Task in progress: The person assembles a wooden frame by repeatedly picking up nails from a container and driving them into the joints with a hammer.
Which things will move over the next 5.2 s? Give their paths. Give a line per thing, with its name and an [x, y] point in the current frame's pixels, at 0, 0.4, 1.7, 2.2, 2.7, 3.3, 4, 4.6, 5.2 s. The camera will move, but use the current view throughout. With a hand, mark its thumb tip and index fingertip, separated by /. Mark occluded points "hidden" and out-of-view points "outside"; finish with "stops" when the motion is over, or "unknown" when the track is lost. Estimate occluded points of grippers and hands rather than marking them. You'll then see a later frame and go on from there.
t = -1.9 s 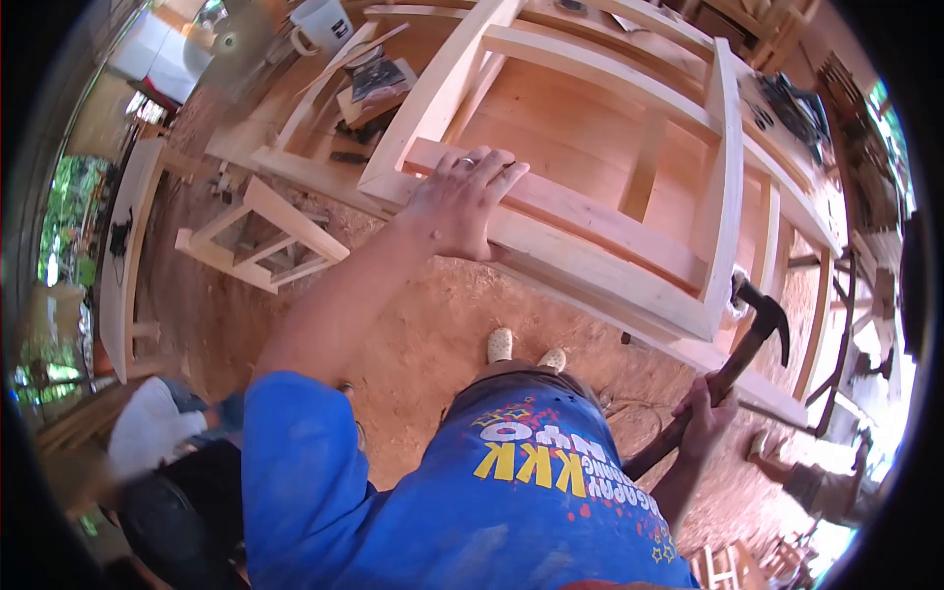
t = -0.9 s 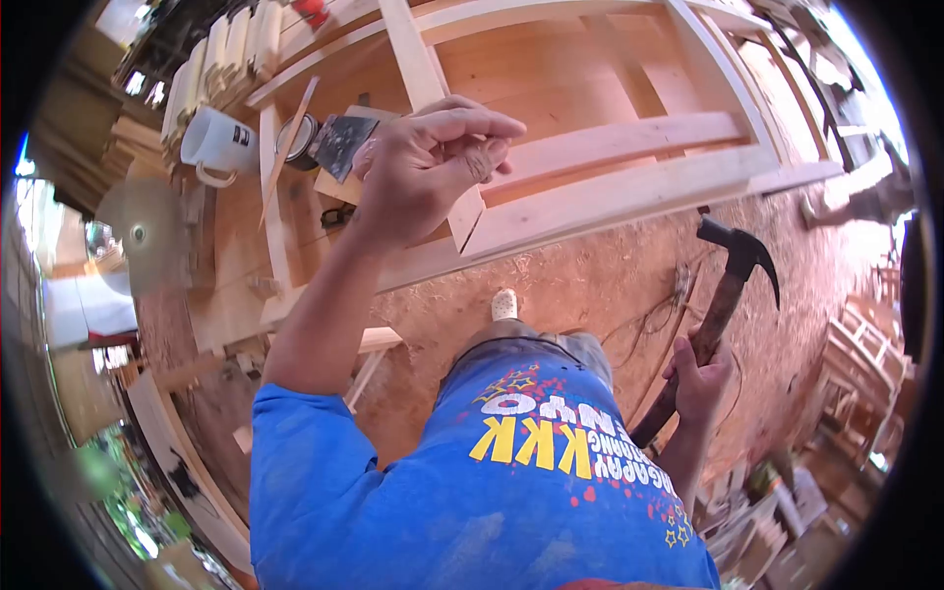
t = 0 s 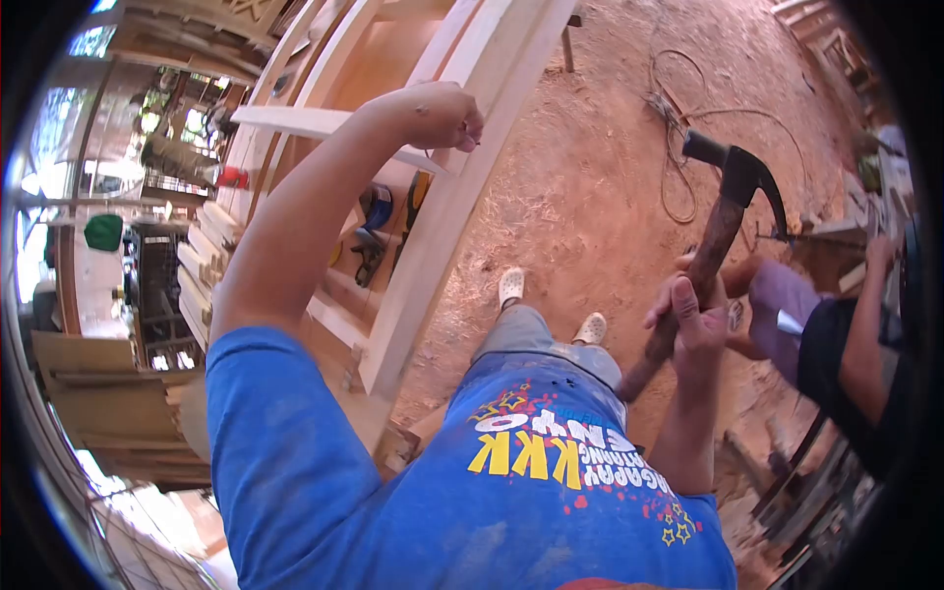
claw hammer with wooden handle: [714, 248] [592, 239] [505, 230] [570, 255] [616, 250] [597, 205] [614, 200] [594, 208] [669, 246]
thin metal nail: [475, 142] [466, 141] [474, 156] [538, 118] stops
left hand: [466, 149]/[467, 142] [457, 145]/[460, 142] [452, 150]/[458, 145] [472, 100]/[437, 45] [516, 74]/[476, 28] stops
right hand: [684, 275]/[680, 272] [556, 262]/[555, 272] [479, 243]/[475, 256] [545, 263]/[538, 276] [592, 261]/[580, 277] [570, 215]/[557, 231] [590, 213]/[572, 231] [564, 219]/[550, 240] [624, 232]/[604, 246]

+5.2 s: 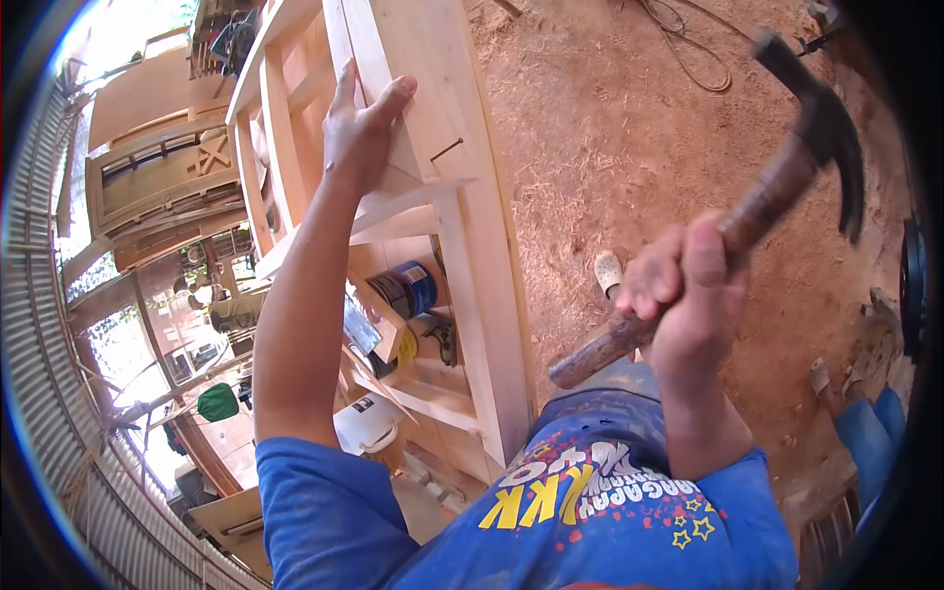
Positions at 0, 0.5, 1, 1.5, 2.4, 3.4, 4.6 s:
claw hammer with wooden handle: [760, 206] [717, 197] [552, 223] [620, 181] [712, 242] [530, 221] [530, 212]
left hand: [411, 83]/[353, 69] [408, 87]/[356, 68] [408, 88]/[353, 71] [404, 88]/[350, 69] [404, 98]/[342, 79] [394, 100]/[337, 81] [395, 108]/[337, 89]
right hand: [685, 222]/[666, 256] [648, 243]/[641, 257] [551, 272]/[555, 279] [580, 247]/[582, 261] [653, 237]/[645, 251] [501, 281]/[507, 282] [496, 270]/[501, 272]

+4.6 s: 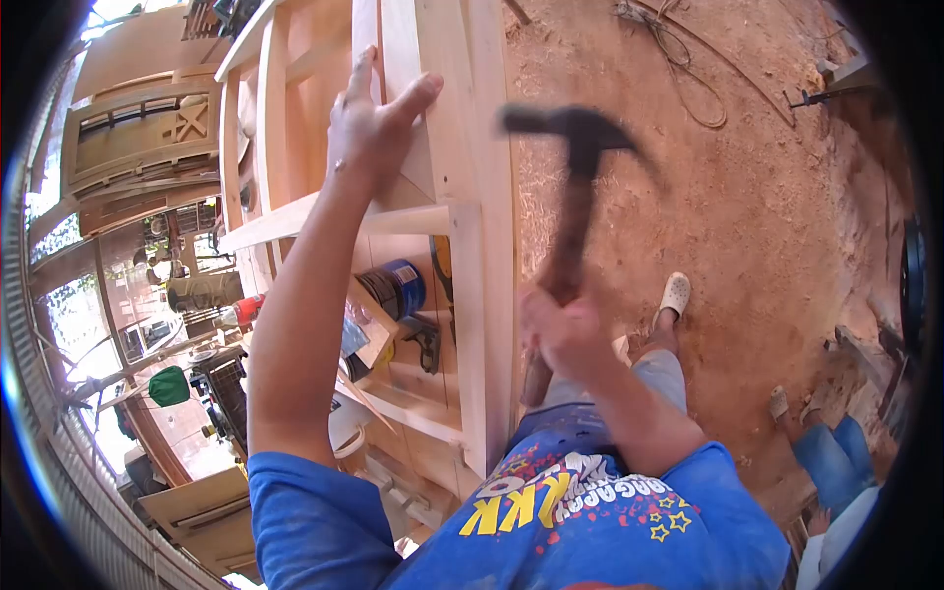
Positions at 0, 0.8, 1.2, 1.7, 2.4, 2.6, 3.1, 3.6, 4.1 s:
claw hammer with wooden handle: [572, 229] [621, 243] [535, 246] [772, 266] outside outside outside outside outside
left hand: [436, 91]/[364, 59] [435, 90]/[364, 63] [433, 92]/[361, 65] [419, 79]/[351, 68] outside outside outside outside outside
right hand: [528, 284]/[534, 286] [525, 289]/[531, 286] [509, 296]/[520, 296] [752, 288]/[758, 294] [737, 23]/[749, 30] outside outside outside outside

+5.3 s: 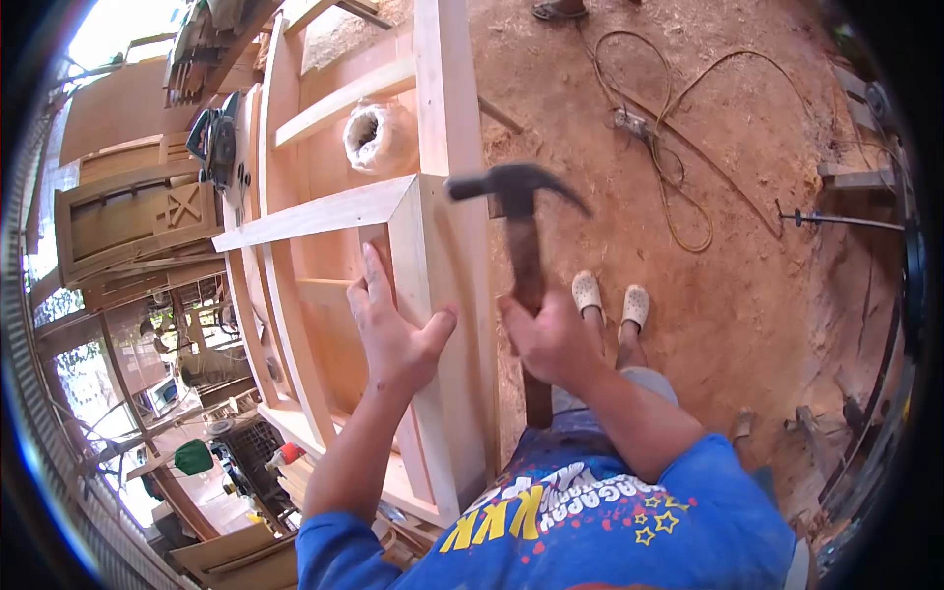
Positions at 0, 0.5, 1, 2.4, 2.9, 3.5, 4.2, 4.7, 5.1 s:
claw hammer with wooden handle: [525, 265] [525, 265] [670, 139] [441, 23] [405, 18] [397, 18] [396, 15] [485, 10] outside
thin metal nail: hidden hidden hidden hidden hidden hidden [339, 125] [382, 135] [420, 146]
left hand: [445, 308]/[362, 247] [439, 313]/[361, 254] [438, 233]/[372, 172] [295, 118]/[299, 116] [357, 130]/[364, 122] [352, 116]/[361, 119] [304, 123]/[307, 129] [320, 149]/[322, 144] [410, 142]/[412, 147]
right hand: [511, 288]/[518, 288] [507, 301]/[512, 290] [671, 159]/[676, 148] [453, 36]/[464, 32] [419, 22]/[428, 19] [412, 16]/[426, 13] [411, 22]/[418, 15] [503, 32]/[512, 26] [484, 18]/[495, 20]

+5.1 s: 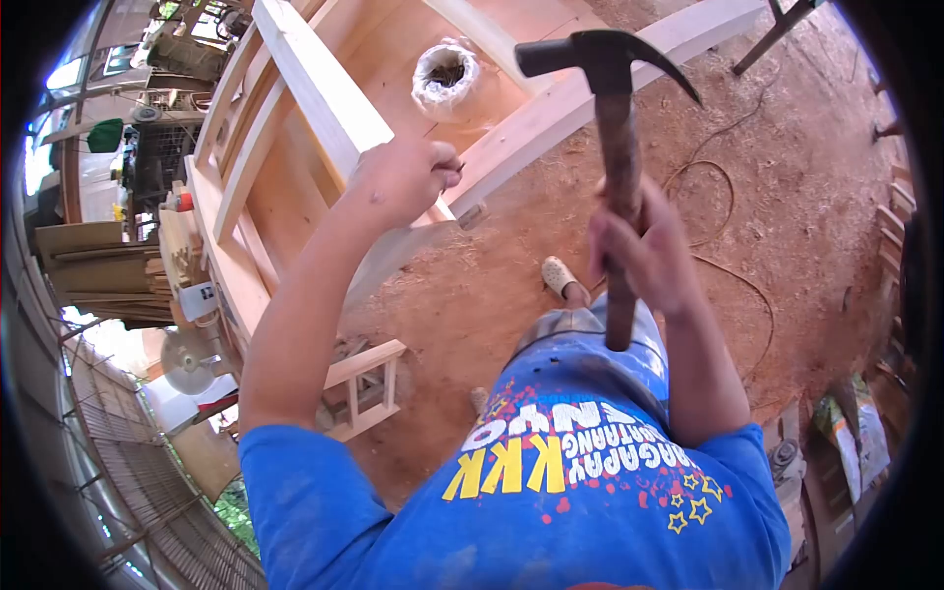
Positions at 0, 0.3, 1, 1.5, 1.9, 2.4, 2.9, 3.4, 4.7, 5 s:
claw hammer with wooden handle: [619, 162] [596, 194] [608, 165] [603, 170] [607, 166] [649, 147] [645, 159] [542, 220] [668, 169] [650, 173]
thin metal nail: [459, 167] [450, 190] [446, 192] [448, 193] [436, 209] stops
left hand: [447, 178]/[448, 174] [447, 189]/[444, 188] [447, 187]/[440, 186] [446, 190]/[438, 189] [436, 182]/[405, 119] [425, 248]/[354, 175] [424, 248]/[359, 175] [414, 252]/[357, 179] [410, 256]/[355, 184] [408, 257]/[353, 186]
right hand: [589, 218]/[599, 216] [599, 241]/[593, 230] [603, 192]/[593, 199] [588, 191]/[580, 194] [597, 189]/[593, 199] [619, 165]/[609, 171] [624, 177]/[612, 200] [536, 252]/[545, 265] [656, 158]/[646, 189] [611, 192]/[606, 216]

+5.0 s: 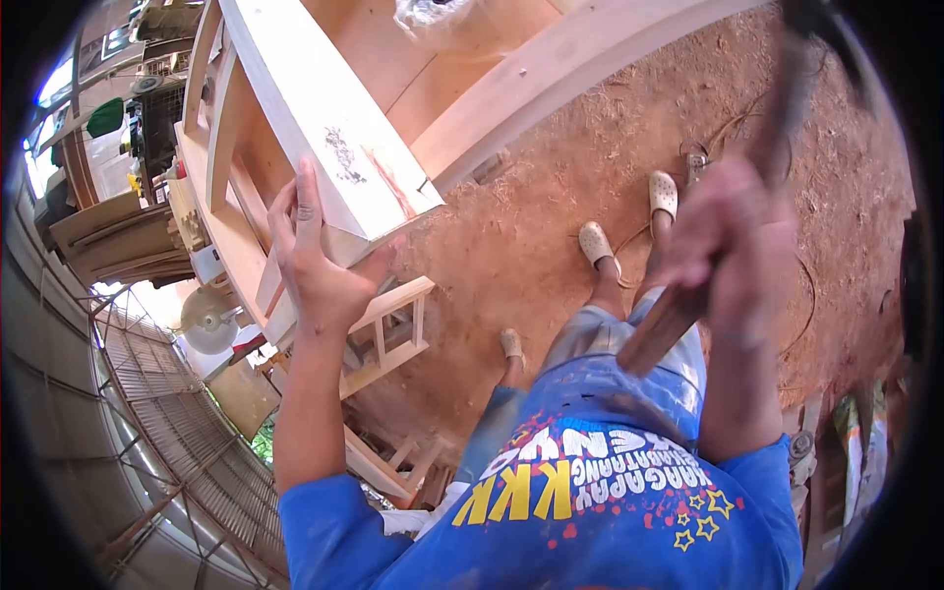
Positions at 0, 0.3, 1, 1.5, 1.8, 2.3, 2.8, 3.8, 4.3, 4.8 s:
claw hammer with wooden handle: [764, 162] [547, 234] [516, 246] [573, 199] [513, 240] [646, 173] [610, 202] [596, 217] [527, 236] [479, 259]
left hand: [396, 237]/[306, 157] [397, 242]/[301, 163] [396, 245]/[305, 166] [396, 246]/[304, 167] [395, 246]/[302, 170] [393, 248]/[302, 171] [390, 250]/[300, 174] [362, 273]/[281, 198] [360, 271]/[284, 205] [353, 273]/[283, 207]
right hand: [700, 182]/[685, 214] [552, 277]/[567, 269] [515, 295]/[533, 291] [545, 265]/[552, 265] [516, 292]/[523, 286] [561, 243]/[566, 234] [523, 272]/[532, 255] [548, 231]/[568, 228] [489, 254]/[504, 253] [459, 283]/[470, 273]

